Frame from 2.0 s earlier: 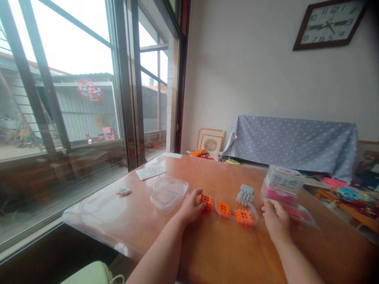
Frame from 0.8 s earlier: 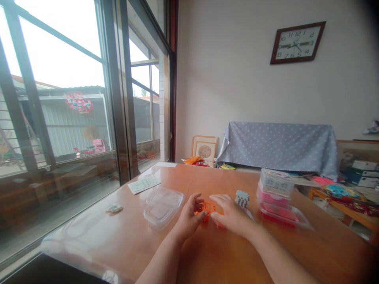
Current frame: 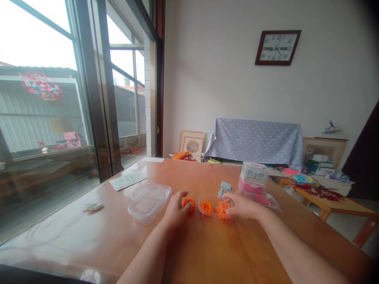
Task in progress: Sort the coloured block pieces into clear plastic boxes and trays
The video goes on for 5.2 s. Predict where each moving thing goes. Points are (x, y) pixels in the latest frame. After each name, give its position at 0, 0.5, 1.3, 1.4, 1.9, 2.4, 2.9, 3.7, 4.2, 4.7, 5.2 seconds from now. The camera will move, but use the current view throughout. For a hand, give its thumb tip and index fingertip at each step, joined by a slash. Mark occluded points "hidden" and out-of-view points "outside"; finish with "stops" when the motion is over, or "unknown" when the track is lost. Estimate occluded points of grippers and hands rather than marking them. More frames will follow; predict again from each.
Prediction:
orange waffle block: (188, 203) (188, 203) (190, 202) (190, 203) (190, 203) (193, 199) (207, 197) (206, 205) hidden hidden hidden
orange waffle block: hidden hidden hidden hidden hidden hidden (188, 205) (189, 205) (192, 198) (205, 199) (207, 205)
left hand: (189, 203)/(189, 194) (191, 209)/(190, 196) (189, 209)/(189, 196) (188, 209)/(189, 197) (188, 209)/(190, 197) (192, 205)/(191, 193) (188, 205)/(188, 191) (186, 211)/(188, 198) (190, 204)/(190, 191) (189, 203)/(188, 190) (189, 211)/(189, 199)
right hand: (230, 212)/(222, 199) (232, 205)/(224, 199) (227, 204)/(220, 200) (228, 203)/(219, 199) (226, 201)/(220, 197) (202, 202)/(196, 188) (209, 201)/(206, 193) (211, 209)/(209, 204) (202, 204)/(198, 192) (209, 203)/(206, 195) (212, 211)/(210, 204)

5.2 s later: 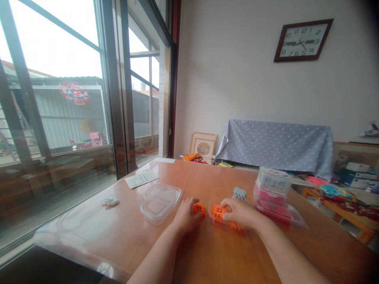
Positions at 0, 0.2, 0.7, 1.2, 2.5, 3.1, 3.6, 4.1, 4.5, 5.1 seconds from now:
orange waffle block: (199, 208) (199, 209) (200, 209) (198, 203) (237, 214) (236, 220) stops
orange waffle block: hidden hidden hidden hidden (201, 211) (200, 209) (200, 211) (200, 202) (210, 206) (218, 209)
left hand: (199, 215)/(199, 203) (199, 218)/(199, 203) (196, 216)/(198, 203) (196, 208)/(196, 197) (199, 203)/(199, 200) (199, 217)/(202, 200) (199, 217)/(200, 204) (200, 209)/(199, 196) (205, 215)/(204, 196) (196, 209)/(196, 197)
right hand: (224, 218)/(222, 210) (224, 217)/(222, 210) (222, 216)/(222, 210) (222, 203)/(219, 197) (245, 218)/(240, 210) (238, 203)/(235, 200) (239, 206)/(236, 204) (239, 204)/(236, 200) (218, 212)/(210, 194) (225, 212)/(220, 204)

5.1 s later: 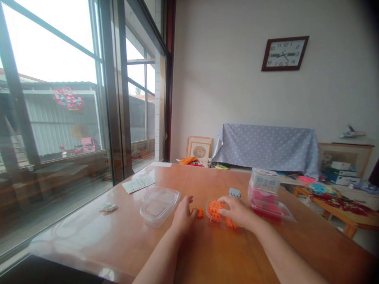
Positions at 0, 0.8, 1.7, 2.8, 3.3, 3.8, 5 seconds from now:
orange waffle block: (199, 213) (198, 212) (213, 209) (233, 215) stops
clear plastic lid: (160, 204) (160, 204) (160, 204) (160, 204) (160, 204) (161, 203) (171, 183)
left hand: (194, 210)/(194, 198) (194, 218)/(195, 206) (206, 216)/(207, 202) (212, 217)/(213, 212) (211, 216)/(210, 210) (193, 207)/(193, 201) (190, 197)/(193, 195)
right hand: (221, 211)/(217, 204) (223, 208)/(220, 201) (218, 216)/(210, 200) (238, 214)/(234, 208) (243, 208)/(241, 204) (251, 213)/(249, 210) (254, 209)/(250, 207)

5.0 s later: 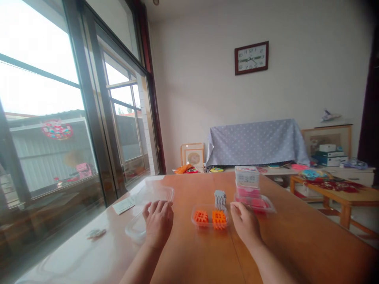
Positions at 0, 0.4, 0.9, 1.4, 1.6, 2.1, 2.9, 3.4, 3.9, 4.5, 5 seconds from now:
orange waffle block: (201, 216) (201, 216) (201, 216) (201, 216) (201, 216) (201, 216) (202, 216) (206, 206) (245, 199) (249, 196) (247, 196)
orange waffle block: (219, 219) (219, 219) (219, 219) (219, 219) (219, 219) (219, 219) (219, 218) (225, 208) (262, 199) stops
clear plastic box: (210, 220) (210, 220) (210, 220) (210, 220) (210, 220) (211, 220) (211, 220) (215, 209) (253, 202) (256, 200) (255, 199)
clear plastic lid: (154, 197) (195, 197) (211, 196) (211, 210) (211, 211) (210, 214) (210, 213) (215, 203) (253, 193) (258, 192) (257, 192)
left hand: (169, 208)/(173, 206) (212, 218)/(215, 218) (217, 221)/(219, 215) (186, 209)/(186, 209) (189, 209)/(190, 213) (195, 212)/(194, 213) (196, 211)/(195, 217) (200, 204)/(199, 210) (237, 190)/(234, 198) (241, 187)/(240, 194) (239, 191)/(237, 193)
right hand: (233, 208)/(231, 207) (226, 210)/(223, 215) (230, 204)/(228, 210) (230, 207)/(228, 208) (228, 208)/(227, 208) (227, 210)/(228, 209) (227, 212)/(226, 212) (235, 203)/(234, 204) (275, 191)/(274, 193) (279, 194)/(277, 193) (276, 194)/(275, 193)

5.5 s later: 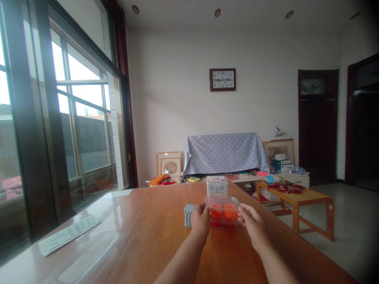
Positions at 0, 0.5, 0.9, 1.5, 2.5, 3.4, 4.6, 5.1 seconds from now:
clear plastic lid: (86, 256) (86, 256) (86, 256) (86, 256) (142, 247) (153, 241) (210, 206) (218, 204)
clear plastic box: (88, 264) (88, 264) (88, 264) (88, 264) (143, 258) (154, 251) stops
left hand: (209, 207)/(209, 206) (210, 208)/(207, 205) (207, 213)/(206, 215) (153, 249)/(156, 253) (149, 262)/(153, 255) (159, 256)/(161, 255) (154, 257)/(153, 239) (154, 257)/(156, 241)
right hand: (240, 208)/(241, 205) (240, 208)/(240, 205) (244, 207)/(243, 210) (219, 226)/(223, 231) (180, 252)/(181, 257) (183, 246)/(184, 237) (214, 213)/(213, 215) (229, 210)/(228, 213)

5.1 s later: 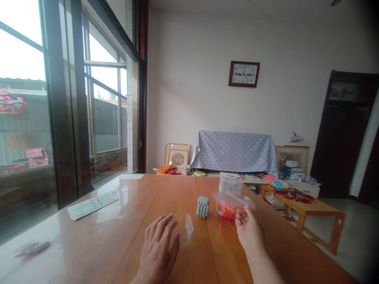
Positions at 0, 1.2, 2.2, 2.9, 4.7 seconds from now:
clear plastic box: (176, 230) (176, 231) (176, 235) (198, 246) (198, 246)
left hand: (176, 236)/(178, 223) (178, 241)/(179, 233) (160, 229)/(162, 217) (188, 218)/(182, 201) (200, 219)/(201, 199)
right hand: (246, 207)/(243, 209) (250, 215)/(248, 215) (218, 215)/(215, 219) (224, 212)/(218, 218) unknown

